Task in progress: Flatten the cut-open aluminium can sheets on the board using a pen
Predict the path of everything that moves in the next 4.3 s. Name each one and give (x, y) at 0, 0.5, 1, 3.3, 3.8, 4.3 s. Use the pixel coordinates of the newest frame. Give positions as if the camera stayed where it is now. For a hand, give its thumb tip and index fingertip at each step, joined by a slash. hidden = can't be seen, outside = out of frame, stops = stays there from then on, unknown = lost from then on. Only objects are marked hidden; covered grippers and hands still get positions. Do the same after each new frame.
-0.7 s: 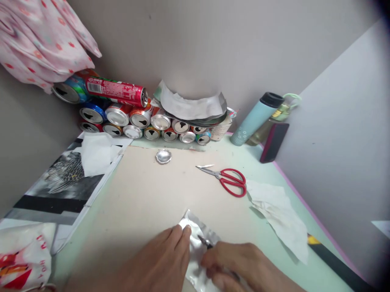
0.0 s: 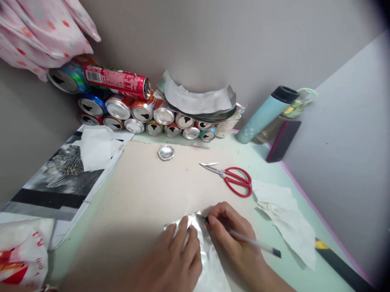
flat silver aluminium can sheet: (206, 261) (207, 262) (207, 263) hidden hidden (216, 252)
right hand: (211, 214)/(213, 226) (209, 214)/(213, 227) (207, 217)/(211, 229) (215, 220)/(221, 236) (212, 223)/(218, 237) (212, 224)/(219, 238)

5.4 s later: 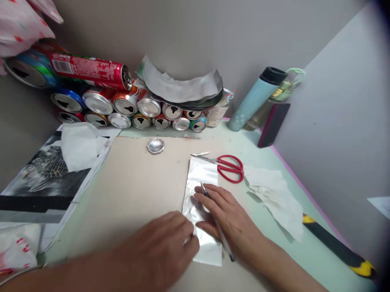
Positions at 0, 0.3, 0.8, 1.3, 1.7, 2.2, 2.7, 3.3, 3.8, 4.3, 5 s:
flat silver aluminium can sheet: (200, 206) (198, 209) (202, 202) (201, 196) stops
clear pen with black ends: (216, 221) (216, 219) (239, 235) (233, 227) (231, 232) (231, 231) (230, 231) (229, 236) stops
left hand: (184, 240)/(191, 245) (184, 247)/(193, 210) (189, 252)/(197, 196) (191, 249)/(197, 196) stops
right hand: (197, 219)/(194, 197) (196, 219)/(196, 193) (216, 214)/(202, 200) (204, 215)/(208, 224) (203, 216)/(207, 226) (203, 217)/(207, 227) (201, 218)/(206, 229) (200, 223)/(206, 233) (201, 227)/(207, 236) (202, 230)/(209, 238) (201, 218)/(205, 226)

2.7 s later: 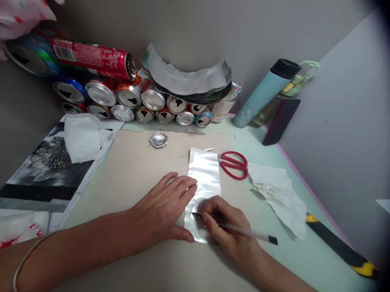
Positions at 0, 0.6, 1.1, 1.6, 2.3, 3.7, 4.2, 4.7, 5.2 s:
clear pen with black ends: (233, 227) (233, 231) (233, 232) (234, 233) (233, 231) (233, 232) (233, 231) (234, 237) (255, 213)
right hand: (205, 213)/(209, 224) (203, 218)/(209, 228) (204, 222)/(210, 231) (205, 224)/(212, 233) (204, 213)/(208, 221) (203, 216)/(208, 225) (204, 209)/(208, 219) (202, 221)/(210, 231) (219, 200)/(221, 208)

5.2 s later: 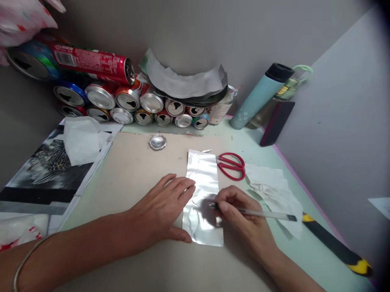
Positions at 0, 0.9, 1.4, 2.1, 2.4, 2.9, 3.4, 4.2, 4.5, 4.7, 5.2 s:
flat silver aluminium can sheet: (203, 195) (191, 216) (191, 226) stops
clear pen with black ends: (251, 213) (222, 206) (254, 203) (237, 210) (236, 211) (235, 213) (233, 214) (234, 213) (236, 213) (235, 213) (234, 216)
left hand: (189, 243)/(196, 192) (200, 266)/(207, 260) (178, 251)/(196, 218) (163, 254)/(200, 218) (166, 260)/(200, 219) (161, 265)/(199, 219) (162, 265)/(201, 218) (165, 276)/(200, 218) (166, 277)/(200, 219) stops
right hand: (216, 201)/(218, 208) (209, 198)/(208, 180) (224, 188)/(217, 192) (213, 196)/(215, 204) (212, 196)/(214, 206) (210, 200)/(212, 209) (209, 206)/(213, 214) (210, 199)/(212, 208) (212, 196)/(214, 206) (212, 197)/(214, 206) (209, 204)/(213, 213)

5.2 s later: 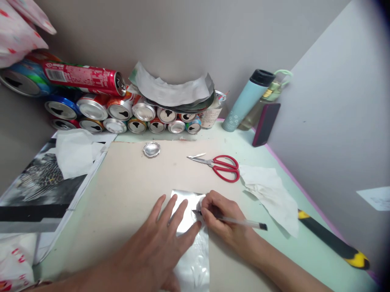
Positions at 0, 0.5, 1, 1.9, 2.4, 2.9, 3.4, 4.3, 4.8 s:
flat silver aluminium can sheet: (189, 234) (189, 234) (189, 236) (208, 242) (212, 242) (212, 225) (210, 234) stops
clear pen with black ends: (229, 219) (238, 203) (240, 206) (230, 207) (232, 206) (305, 241) (228, 216) (224, 221) (224, 223)
left hand: outside/(197, 224) (164, 291)/(197, 226) (168, 288)/(193, 216) (175, 256)/(184, 212) (183, 262)/(186, 211) (183, 261)/(185, 219) (183, 261)/(191, 229) (179, 258)/(189, 235) (176, 264)/(190, 236)
right hand: (204, 209)/(209, 218) (213, 196)/(217, 206) (218, 186)/(208, 184) (208, 197)/(204, 190) (208, 197)/(203, 190) (269, 220)/(242, 222) (201, 206)/(208, 217) (198, 210)/(204, 221) (196, 212)/(203, 222)

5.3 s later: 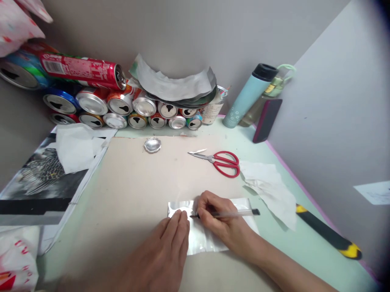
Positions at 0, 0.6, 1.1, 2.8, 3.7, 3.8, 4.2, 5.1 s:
flat silver aluminium can sheet: (208, 229) (208, 229) (208, 228) (208, 229) (208, 237) stops

